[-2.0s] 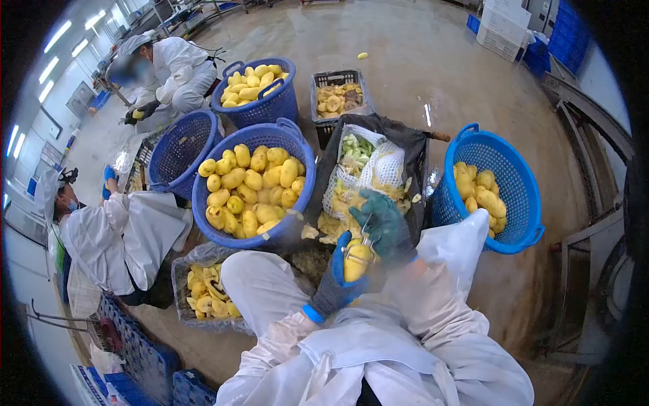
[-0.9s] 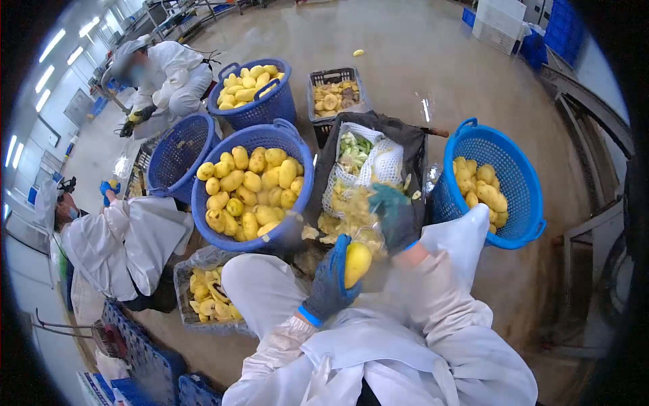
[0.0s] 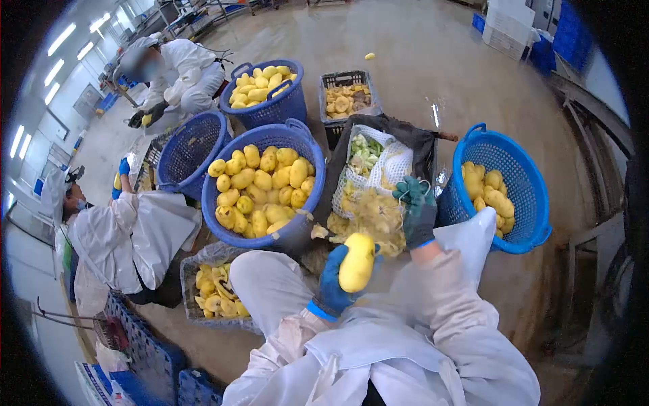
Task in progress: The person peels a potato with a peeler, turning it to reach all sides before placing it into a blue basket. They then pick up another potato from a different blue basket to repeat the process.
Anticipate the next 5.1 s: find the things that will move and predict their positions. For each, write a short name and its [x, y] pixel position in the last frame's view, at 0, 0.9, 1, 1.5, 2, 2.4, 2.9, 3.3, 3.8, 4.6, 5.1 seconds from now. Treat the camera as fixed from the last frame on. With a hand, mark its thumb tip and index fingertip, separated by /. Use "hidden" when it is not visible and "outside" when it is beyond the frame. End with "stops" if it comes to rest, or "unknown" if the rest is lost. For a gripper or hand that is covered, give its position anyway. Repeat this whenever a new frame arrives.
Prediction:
long yellow potato: [356, 262] [356, 260] [353, 259] [359, 268] [363, 269] [359, 263] [357, 260] [363, 265] [357, 244] [334, 222] [250, 246]
metal peeler: [402, 197] [410, 201] [399, 223] [402, 211] [380, 229] [399, 216] [402, 222] [373, 227] [425, 168] [444, 141] hidden
knife with brown handle: [437, 135] [437, 135] [437, 135] [437, 135] [437, 135] [437, 135] [437, 135] [437, 135] [437, 135] [432, 137] [264, 255]
left hand: [341, 244]/[361, 238] [343, 246]/[362, 240] [339, 243]/[361, 241] [348, 256]/[360, 244] [351, 257]/[365, 252] [347, 251]/[357, 245] [348, 245]/[365, 237] [354, 258]/[363, 248] [357, 242]/[353, 220] [316, 210]/[339, 203] [225, 242]/[247, 224]
right hand: [414, 184]/[407, 180] [415, 183]/[408, 176] [401, 206]/[393, 193] [405, 197]/[398, 192] [401, 208]/[395, 203] [404, 201]/[393, 200] [406, 198]/[397, 193] [398, 199]/[385, 199] [421, 148]/[415, 145] [440, 149]/[439, 140] [305, 260]/[276, 248]

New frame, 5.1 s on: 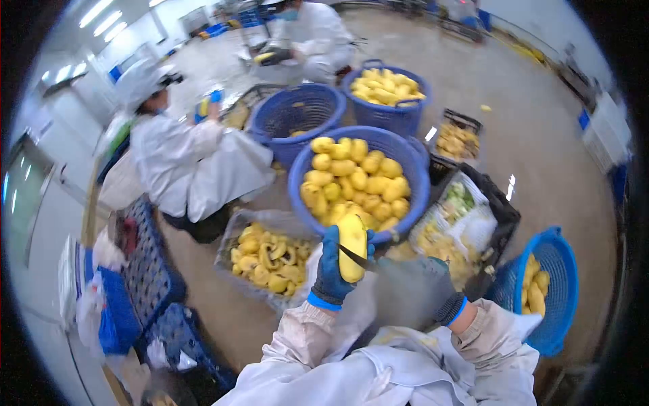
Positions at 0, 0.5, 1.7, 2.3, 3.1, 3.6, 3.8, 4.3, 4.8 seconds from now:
long yellow potato: [352, 247] [237, 282] [216, 279] [245, 261] [417, 241] [423, 238] [427, 241] [432, 284] [436, 297]
metal peeler: hidden hidden hidden hidden hidden hidden [548, 195] [460, 249] [465, 268]
knife with brown handle: [366, 263] [241, 274] [243, 247] [332, 200] [531, 224] [526, 221] stops
left hand: [330, 231]/[358, 224] [217, 275]/[234, 262] [197, 273]/[213, 259] [225, 251]/[252, 233] [416, 233]/[421, 234] [424, 233]/[426, 229] [431, 242]/[430, 227] [440, 294]/[440, 262] [441, 301]/[444, 274]
right hand: [401, 284]/[385, 263] [267, 280]/[246, 266] [253, 260]/[244, 244] [346, 227]/[338, 203] [531, 230]/[532, 230] [526, 220]/[526, 219] [533, 192]/[529, 191] [478, 231]/[468, 230] [486, 252]/[479, 250]

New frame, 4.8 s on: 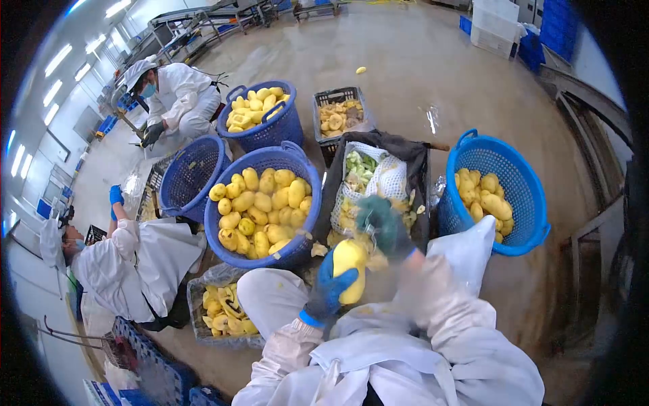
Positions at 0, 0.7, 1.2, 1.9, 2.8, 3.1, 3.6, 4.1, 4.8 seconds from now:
metal peeler: [364, 230] [349, 266] [380, 236] [368, 239] [374, 236] [363, 239] [364, 243] [357, 263] [371, 240]
left hand: [354, 273]/[349, 247] [324, 259]/[344, 250] [327, 261]/[349, 256] [341, 269]/[357, 258] [358, 278]/[345, 245] [336, 257]/[348, 243] [342, 260]/[356, 250] [349, 265]/[354, 250] [354, 272]/[351, 252]
right hand: [376, 205]/[369, 207] [358, 255]/[351, 241] [383, 218]/[377, 214] [386, 223]/[379, 216] [378, 222]/[373, 217] [380, 219]/[373, 217] [377, 220]/[367, 218] [375, 232]/[359, 235] [381, 216]/[370, 215]

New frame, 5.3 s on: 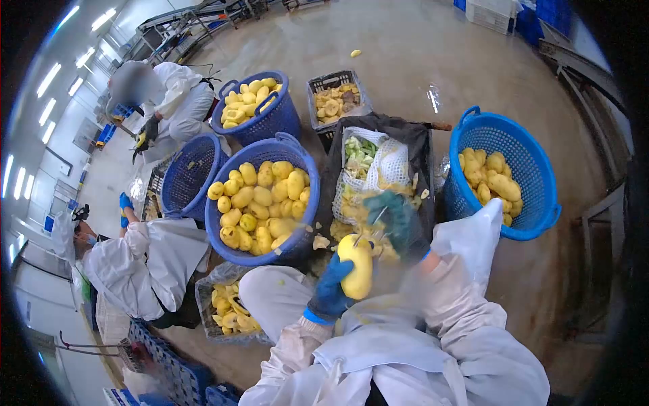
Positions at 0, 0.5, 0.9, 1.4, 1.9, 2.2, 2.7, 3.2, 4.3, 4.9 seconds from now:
long yellow potato: [355, 267] [353, 271] [352, 267] [346, 267] [345, 248] [340, 246] [339, 241] [338, 241] [279, 142] hidden
metal peeler: [369, 229] [382, 217] [354, 267] [386, 216] [359, 251] [370, 240] [392, 209] [397, 199] [403, 179] [389, 185]
left hand: [348, 263]/[360, 243] [352, 278]/[359, 248] [334, 250]/[355, 244] [349, 267]/[352, 246] [337, 240]/[345, 233] [330, 239]/[336, 232] [320, 234]/[326, 231] [318, 231]/[325, 228] [266, 134]/[274, 129] [247, 191]/[253, 184]
right hand: [390, 202]/[377, 201] [401, 190]/[385, 194] [365, 226]/[351, 234] [394, 196]/[383, 199] [384, 211]/[370, 221] [387, 212]/[371, 219] [419, 188]/[398, 190] [421, 180]/[404, 183] [415, 143]/[409, 153] [392, 148]/[387, 164]

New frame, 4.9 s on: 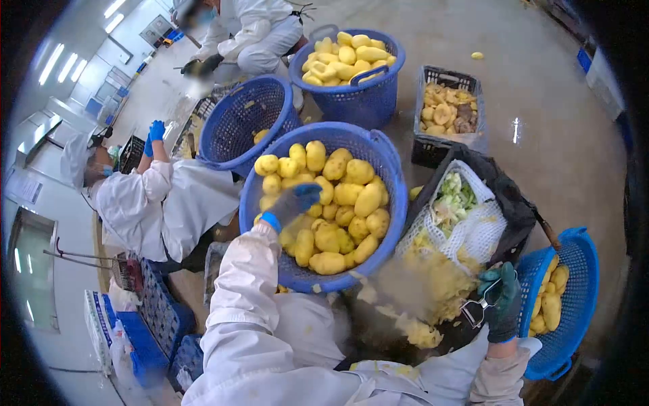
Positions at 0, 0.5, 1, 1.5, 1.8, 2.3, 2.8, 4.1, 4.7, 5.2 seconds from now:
metal peeler: [479, 306] [476, 306] [486, 322] [404, 367] [436, 373] [451, 366] [472, 335] [429, 363] [460, 348] [442, 361]
oval yellow potato: [328, 263] [331, 262] [353, 246] [399, 393] [389, 386] [394, 397] [394, 399] [394, 388] stops
left hand: [307, 194]/[317, 187] [340, 270]/[342, 252] [340, 222]/[370, 232] [401, 373]/[424, 354] [385, 359]/[415, 353] [397, 393]/[417, 365] [401, 400]/[412, 363] [392, 369]/[406, 355] [393, 362]/[406, 354] [396, 363]/[412, 353]
right hand: [509, 266]/[492, 277] [507, 267]/[491, 276] [516, 287]/[501, 290] [440, 342]/[427, 337] [472, 367]/[452, 357] [485, 360]/[472, 347] [499, 318]/[488, 314] [452, 359]/[448, 351] [480, 340]/[477, 330] [474, 347]/[466, 339]

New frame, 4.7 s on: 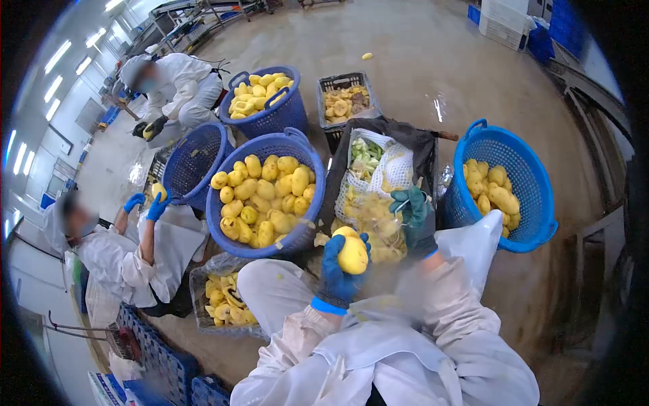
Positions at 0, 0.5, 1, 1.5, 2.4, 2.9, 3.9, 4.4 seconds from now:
metal peeler: [396, 216] [384, 227] [366, 245] [365, 247] [390, 210] [371, 229] [390, 207] [372, 226]
oval yellow potato: [351, 251] [353, 249] [355, 249] [358, 253] [356, 253] [366, 259] [357, 267] [357, 258]
left hand: [341, 236]/[350, 231] [344, 236]/[355, 230] [340, 236]/[360, 231] [343, 239]/[365, 237] [365, 256]/[354, 233] [365, 261]/[366, 235] [356, 272]/[363, 241] [366, 268]/[342, 228]
right hand: [405, 199]/[398, 196] [398, 200]/[389, 201] [393, 206]/[379, 208] [395, 200]/[379, 205] [400, 190]/[390, 190] [389, 192]/[371, 202] [400, 189]/[390, 192] [387, 196]/[372, 202]

